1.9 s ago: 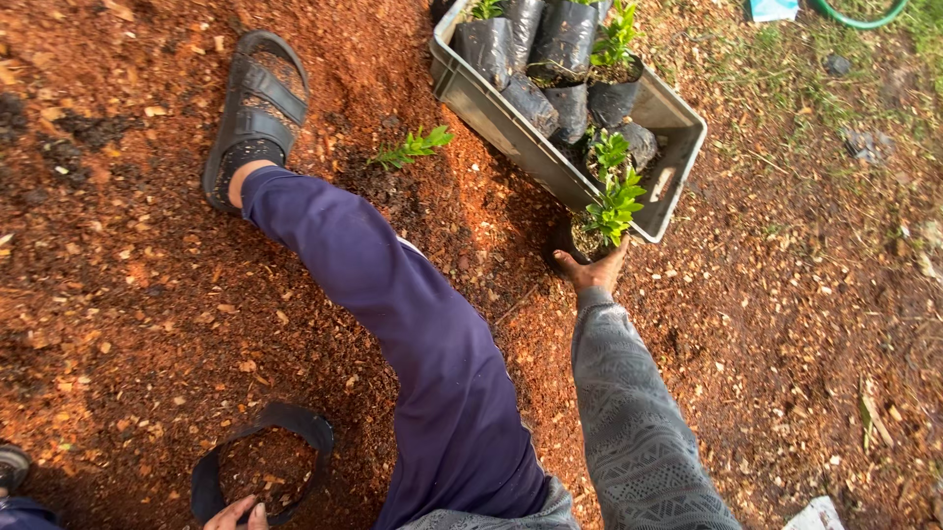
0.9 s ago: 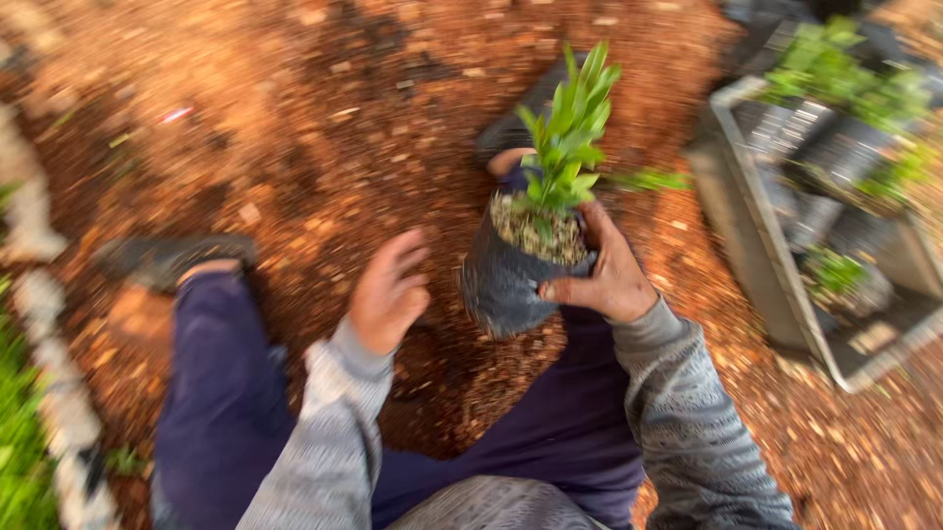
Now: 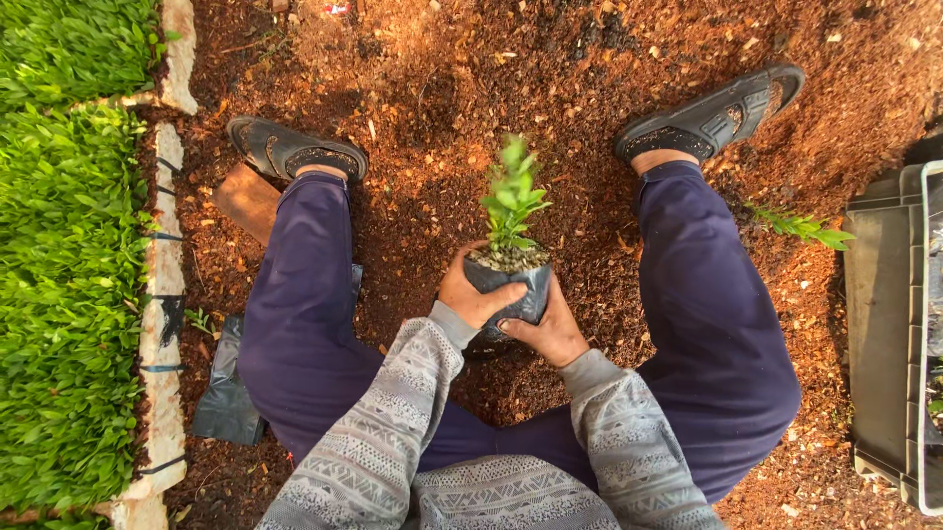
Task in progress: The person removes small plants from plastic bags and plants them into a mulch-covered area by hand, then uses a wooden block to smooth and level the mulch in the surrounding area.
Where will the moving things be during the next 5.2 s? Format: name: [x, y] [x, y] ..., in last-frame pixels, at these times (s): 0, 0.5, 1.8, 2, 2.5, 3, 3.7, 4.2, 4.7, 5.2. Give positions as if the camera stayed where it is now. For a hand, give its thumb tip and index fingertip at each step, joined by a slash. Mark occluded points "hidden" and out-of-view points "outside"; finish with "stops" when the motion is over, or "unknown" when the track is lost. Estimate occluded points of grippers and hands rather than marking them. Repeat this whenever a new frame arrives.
bushy green seedling with root ball: [511, 211] [429, 222] [443, 236] [450, 238] [464, 234] [471, 237] [440, 251] [415, 215] [495, 201] [415, 222]
small black plastic seedling bag: [510, 290] [486, 291] [513, 269] [509, 278] [515, 278] [526, 270] [544, 231] outside hidden hidden
left hand: [520, 290]/[493, 243] [450, 259]/[456, 250] [475, 240]/[495, 237] [479, 244]/[502, 239] [484, 251]/[503, 251] [485, 243]/[508, 234] [435, 238]/[454, 224] [405, 209]/[426, 193] [495, 234]/[493, 223] [470, 237]/[463, 225]
right hand: [504, 326]/[532, 259] [494, 331]/[529, 251] [544, 323]/[560, 242] [541, 332]/[518, 266] [540, 320]/[530, 302] [553, 279]/[553, 270] [563, 278]/[561, 267] [908, 214]/[939, 195] [506, 250]/[521, 228] [495, 266]/[501, 221]

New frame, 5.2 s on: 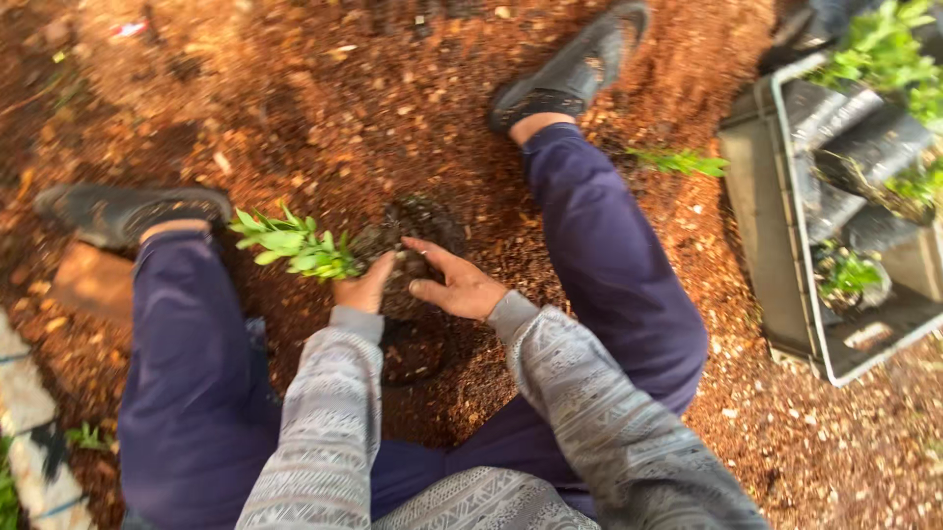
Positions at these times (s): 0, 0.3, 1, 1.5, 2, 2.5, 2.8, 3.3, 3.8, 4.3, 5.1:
bushy green seedling with root ball: [324, 256] [320, 269] [311, 315] [362, 274] [368, 276] [402, 260] [443, 261] [558, 223] [484, 280] [405, 288] [451, 329]
slender green seedling: [673, 162] [673, 162] [657, 131] [689, 85] [451, 242] [441, 244] [454, 231] [588, 185] [495, 228] [419, 254] [463, 305]
large black planting bag with rolled rim: [410, 349] [410, 349] [410, 349] [410, 349] [410, 349] [410, 349] [410, 349] [428, 336] [414, 335] [417, 342] [420, 319]
left hand: [391, 255]/[381, 243] [354, 269]/[361, 267] [349, 314]/[346, 303] [416, 289]/[379, 257] [415, 302]/[398, 282] [430, 307]/[411, 276] [448, 318]/[420, 269] [402, 339]/[396, 276] [399, 317]/[389, 307] [412, 381]/[414, 364] [425, 345]/[427, 321]
right hand: [420, 284]/[415, 234] [643, 151]/[642, 141] [597, 155]/[627, 142] [594, 178]/[592, 145] [438, 312]/[432, 253] [437, 335]/[420, 276] [423, 308]/[416, 278] [532, 247]/[534, 223] [472, 332]/[469, 290] [424, 332]/[425, 300] [458, 330]/[451, 318]

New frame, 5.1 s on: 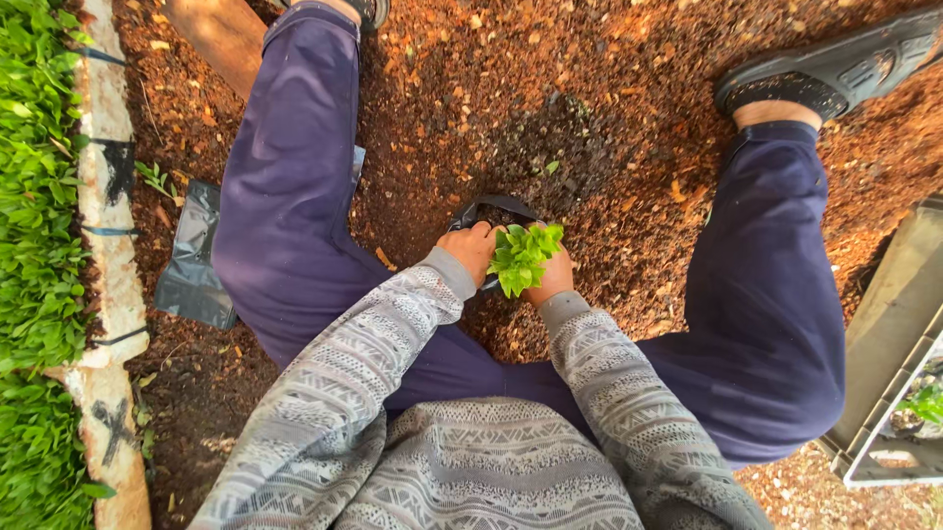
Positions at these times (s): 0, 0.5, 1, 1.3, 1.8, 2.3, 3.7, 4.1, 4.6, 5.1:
bushy green seedling with root ball: [519, 261] [506, 242] [506, 244] [518, 272] [501, 307] [502, 298] [486, 251] stops
slender green seedling: [544, 243] [537, 225] [539, 228] [547, 263] [519, 312] [524, 299] [543, 224] stops
left hand: [482, 262]/[494, 241] [466, 227]/[474, 205] [503, 182]/[519, 178] [525, 239]/[535, 229] [522, 284]/[508, 278] [503, 261]/[506, 257] [488, 211]/[487, 203] [490, 218]/[490, 213] [459, 201]/[456, 186] [479, 198]/[478, 180]
right hand: [516, 263]/[516, 248] [513, 267]/[502, 246] [658, 0]/outside [579, 148]/[616, 87] [553, 254]/[575, 216] [516, 233]/[515, 234] [564, 134]/[597, 78] [543, 239]/[532, 194] [565, 251]/[548, 210] [535, 219]/[513, 167]

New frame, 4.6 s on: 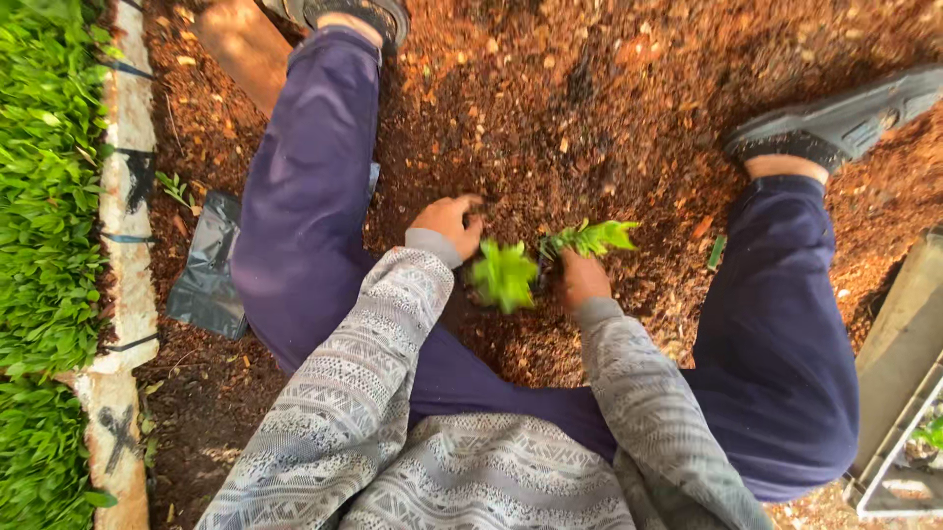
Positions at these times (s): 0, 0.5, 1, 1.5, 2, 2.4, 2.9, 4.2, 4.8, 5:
bushy green seedling with root ball: [504, 275] [504, 275] [504, 275] [497, 307] [478, 313] [473, 246] stops
slender green seedling: [589, 238] [589, 238] [589, 238] [519, 294] [503, 297] stops
large black planting bag with rolled rim: [504, 258] [498, 248] [507, 234] [480, 233] [480, 233] [484, 222] [482, 217] [480, 234] stops
left hand: [476, 216]/[473, 201] [495, 214]/[494, 196] [487, 199]/[493, 192] [514, 249]/[514, 240] [484, 264]/[486, 245] [467, 219]/[448, 188] [463, 208]/[476, 188] [456, 215]/[461, 200] [464, 213]/[465, 210] [457, 214]/[461, 203]
right hand: [576, 268]/[561, 227] [548, 236]/[529, 184] [525, 259]/[514, 233] [545, 266]/[540, 233] [514, 240]/[486, 218] [524, 232]/[504, 211] outside [543, 249]/[515, 215] [531, 234]/[499, 194] [517, 253]/[480, 246]

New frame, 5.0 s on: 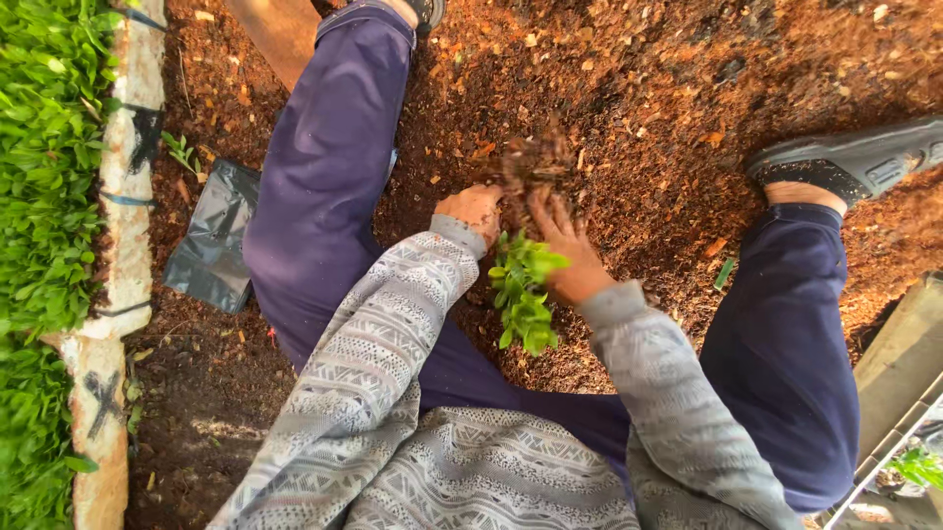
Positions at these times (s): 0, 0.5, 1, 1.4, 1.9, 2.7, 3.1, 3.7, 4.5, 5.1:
bushy green seedling with root ball: [526, 269] [526, 269] [526, 269] [523, 330] [492, 303] [494, 283] [494, 283] [494, 283] [505, 318] [527, 247]
slender green seedling: [528, 321] [528, 321] [528, 321] [524, 351] [509, 294] [550, 292] [550, 292] [550, 292] [493, 344] [552, 300]
left hand: [485, 215]/[490, 203] [477, 219]/[469, 196] [484, 212]/[470, 207] [535, 299]/[537, 280] [509, 265]/[512, 255] [491, 210]/[499, 196] [492, 203]/[495, 205] [478, 220]/[473, 197] [526, 284]/[519, 271] [478, 213]/[479, 200]
right hand: [543, 262]/[507, 251] [543, 256]/[545, 221] [554, 212]/[512, 174] [563, 262]/[556, 223] [527, 257]/[515, 237] [544, 292]/[584, 259] [546, 274]/[526, 234] [559, 243]/[551, 201] [563, 275]/[565, 241] [589, 246]/[595, 218]

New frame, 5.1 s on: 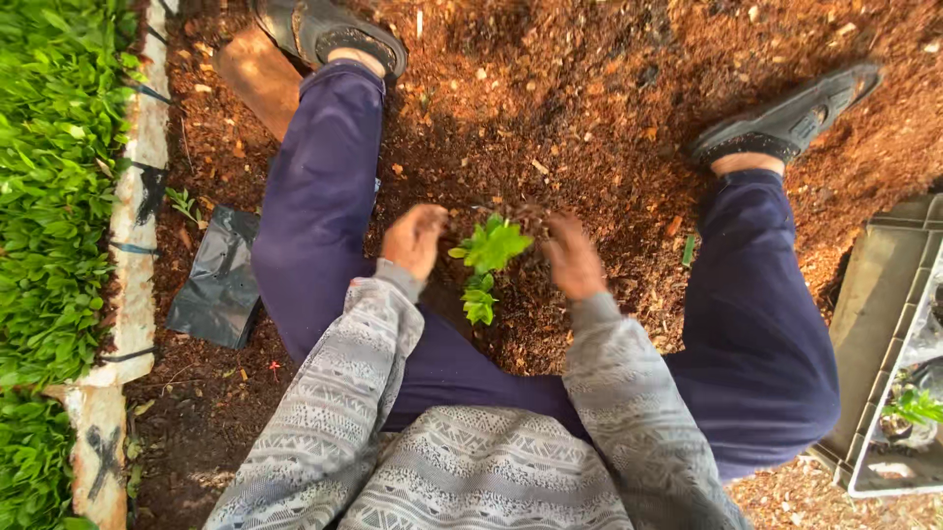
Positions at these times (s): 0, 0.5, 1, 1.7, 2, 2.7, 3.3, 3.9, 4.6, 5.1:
bushy green seedling with root ball: [495, 246] [495, 246] [495, 246] [495, 246] [495, 246] [470, 330] [453, 247] stops
large black planting bag with rolled rim: [489, 253] [493, 266] [483, 253] [475, 242] [466, 249] [464, 253] [464, 259] [472, 257] [456, 255] [457, 259]
left hand: [446, 222]/[446, 212] [484, 223]/[487, 217] [453, 212]/[455, 205] [453, 222]/[442, 218] [482, 217]/[470, 199] [499, 305]/[487, 291] [436, 233]/[427, 216] [450, 228]/[454, 214] [434, 264]/[406, 253] [442, 293]/[431, 303]
right hand: [554, 245]/[556, 221] [517, 307]/[544, 275] [528, 235]/[526, 215] [569, 80]/[579, 19] [527, 173]/[552, 114] [497, 255]/[486, 218] [510, 244]/[507, 211] [497, 259]/[483, 240] [496, 277]/[508, 224] [467, 269]/[484, 248]

